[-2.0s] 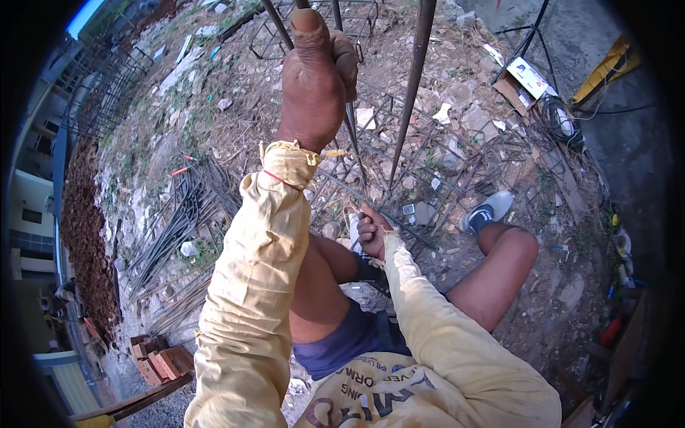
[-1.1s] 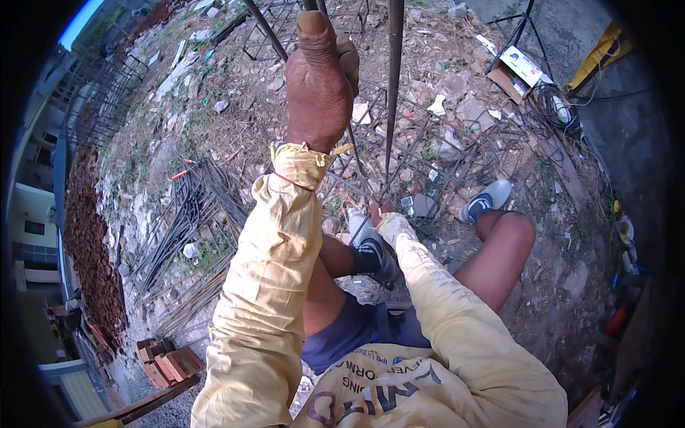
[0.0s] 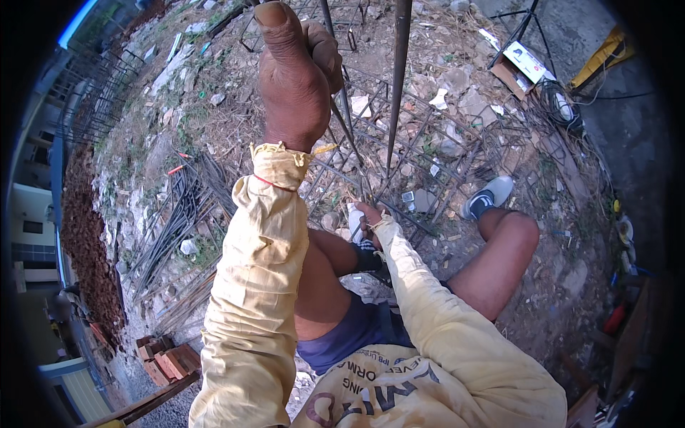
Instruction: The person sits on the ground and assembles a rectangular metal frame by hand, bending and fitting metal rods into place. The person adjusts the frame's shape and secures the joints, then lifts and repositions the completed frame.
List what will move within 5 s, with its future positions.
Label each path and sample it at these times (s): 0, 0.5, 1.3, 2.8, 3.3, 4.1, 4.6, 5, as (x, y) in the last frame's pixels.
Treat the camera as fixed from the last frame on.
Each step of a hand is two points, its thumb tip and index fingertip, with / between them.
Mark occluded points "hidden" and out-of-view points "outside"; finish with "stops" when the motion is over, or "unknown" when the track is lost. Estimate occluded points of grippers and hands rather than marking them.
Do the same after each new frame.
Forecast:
left hand: (250, 17)/(321, 65) (274, 4)/(339, 61) (252, 13)/(325, 64) (243, 16)/(327, 53) (252, 100)/(289, 98) (265, 159)/(273, 170) (279, 160)/(283, 175) (280, 163)/(284, 176)
right hand: (358, 202)/(363, 211) (373, 194)/(354, 200) (359, 196)/(352, 204) (368, 194)/(358, 198) (368, 194)/(355, 199) (360, 193)/(347, 206) (349, 200)/(353, 211) (363, 195)/(347, 202)

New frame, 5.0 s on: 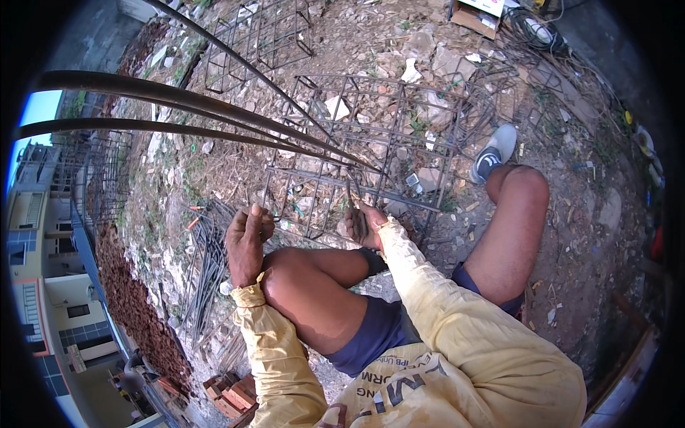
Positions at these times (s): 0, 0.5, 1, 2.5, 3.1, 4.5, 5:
steel wire-tying pincers: (353, 207) (337, 219) (359, 239) (451, 235) (477, 229) (479, 173) (449, 180)
left hand: (254, 207)/(265, 215) (279, 212)/(272, 208) (322, 238)/(315, 243) (409, 278)/(412, 269) (411, 280)/(414, 272) (411, 248)/(400, 239) (418, 281)/(409, 269)
right hand: (361, 197)/(347, 209) (335, 247)/(349, 238) (370, 264)/(376, 252) (435, 241)/(434, 243) (454, 224)/(452, 220) (480, 168)/(474, 171) (451, 177)/(453, 179)

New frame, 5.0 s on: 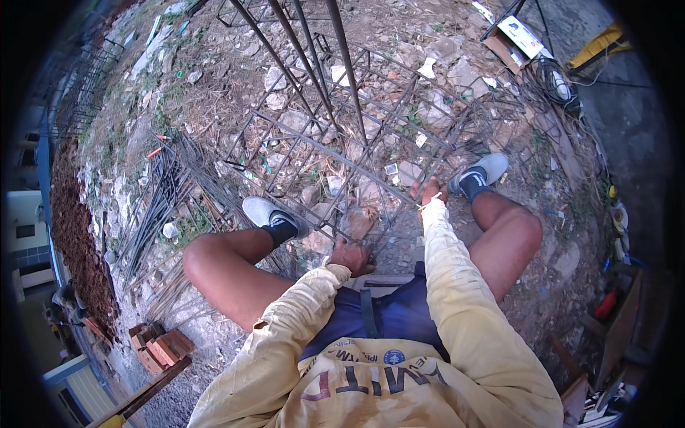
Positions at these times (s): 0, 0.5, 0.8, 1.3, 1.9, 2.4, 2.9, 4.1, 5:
rebar cage frame with long upright rods: (345, 139) (345, 133) (346, 116) (338, 106) (358, 133) (366, 121) (364, 127) (384, 125) (384, 126)
steel wire-tying pincers: (428, 181) (455, 155) (473, 123) (496, 97) (557, 110) (550, 81) (552, 92) (552, 121) (556, 121)
left hand: (373, 269)/(366, 255) (379, 270)/(362, 257) (399, 260)/(373, 249) (425, 247)/(388, 237) (560, 242)/(503, 228) (586, 179)/(537, 153) (573, 203)/(538, 171) (292, 259)/(307, 275) (401, 155)/(428, 160)
right hand: (432, 178)/(431, 181) (444, 149)/(441, 152) (459, 123)/(451, 124) (473, 101)/(468, 102) (542, 101)/(534, 101) (531, 73)/(521, 85) (535, 85)/(524, 95) (540, 111)/(535, 116) (538, 115)/(534, 117)

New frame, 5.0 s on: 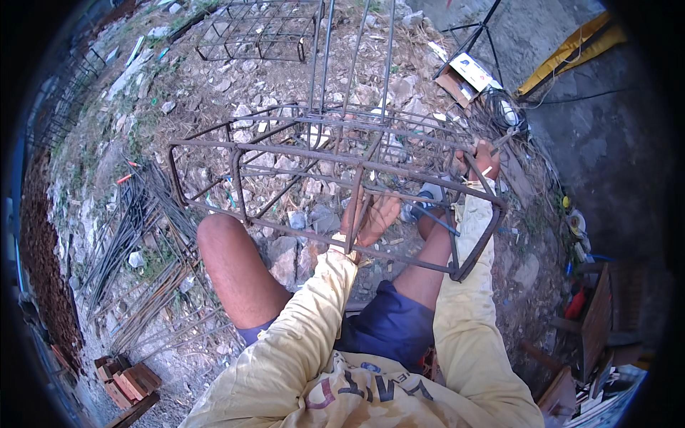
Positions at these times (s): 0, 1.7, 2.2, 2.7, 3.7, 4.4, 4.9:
steel wire-tying pincers: (498, 143) (503, 145) (570, 233) (389, 316) (405, 296) (403, 275) (405, 225)
left hand: (358, 185)/(382, 189) (361, 196)/(366, 199) (357, 195)/(363, 200) (349, 193)/(359, 198) (346, 203)/(353, 195) (343, 197)/(353, 199) (352, 201)/(362, 206)
right hand: (481, 140)/(478, 143) (487, 145)/(482, 148) (553, 258)/(549, 255) (394, 354)/(394, 349) (399, 323)/(400, 319) (389, 300)/(391, 300) (384, 244)/(388, 242)

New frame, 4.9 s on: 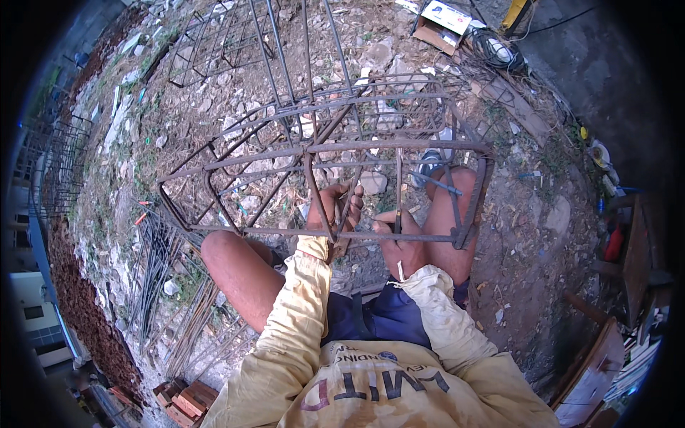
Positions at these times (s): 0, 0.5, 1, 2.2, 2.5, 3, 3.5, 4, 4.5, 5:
steel wire-tying pincers: (398, 198) (399, 190) (404, 183) (366, 186) (366, 188) (357, 188) (349, 195) (355, 199) (354, 199) (356, 193)
left hand: (342, 185)/(354, 188) (347, 187)/(354, 192) (351, 182)/(358, 183) (353, 200)/(359, 193) (345, 185)/(356, 186) (348, 200)/(355, 189) (350, 202)/(354, 188) (338, 199)/(350, 202) (332, 202)/(342, 216) (332, 200)/(344, 207)
right hand: (380, 223)/(384, 221) (378, 214)/(384, 213) (385, 210)/(389, 207) (368, 215)/(360, 203) (360, 221)/(352, 207) (355, 223)/(344, 205) (351, 228)/(347, 206) (356, 225)/(346, 201) (350, 222)/(345, 201) (348, 221)/(346, 200)

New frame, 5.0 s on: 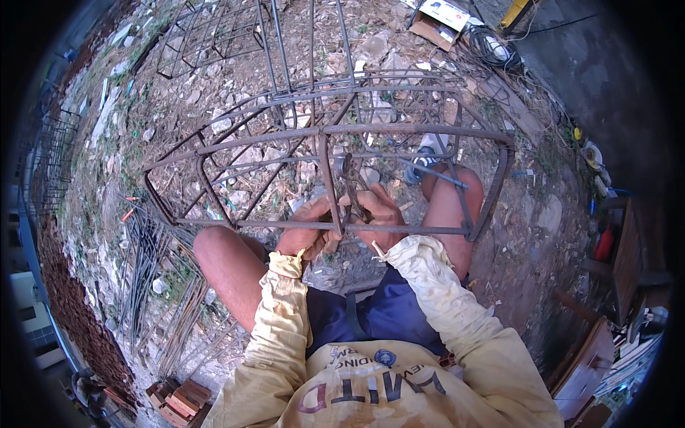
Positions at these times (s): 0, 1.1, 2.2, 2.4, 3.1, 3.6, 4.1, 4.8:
steel wire-tying pincers: (353, 190) (346, 210) (357, 205) (358, 203) (367, 216) (355, 252) (379, 254) (365, 259)
left hand: (327, 197)/(340, 205) (329, 210)/(355, 206) (341, 174)/(351, 185) (342, 179)/(353, 185) (337, 206)/(349, 187) (336, 191)/(349, 191) (334, 195)/(345, 185) (335, 186)/(346, 188)
right hand: (345, 220)/(344, 198) (346, 229)/(355, 209) (350, 220)/(357, 209) (348, 220)/(355, 210) (350, 218)/(355, 217) (353, 212)/(342, 217) (365, 249)/(359, 236) (370, 282)/(358, 246)

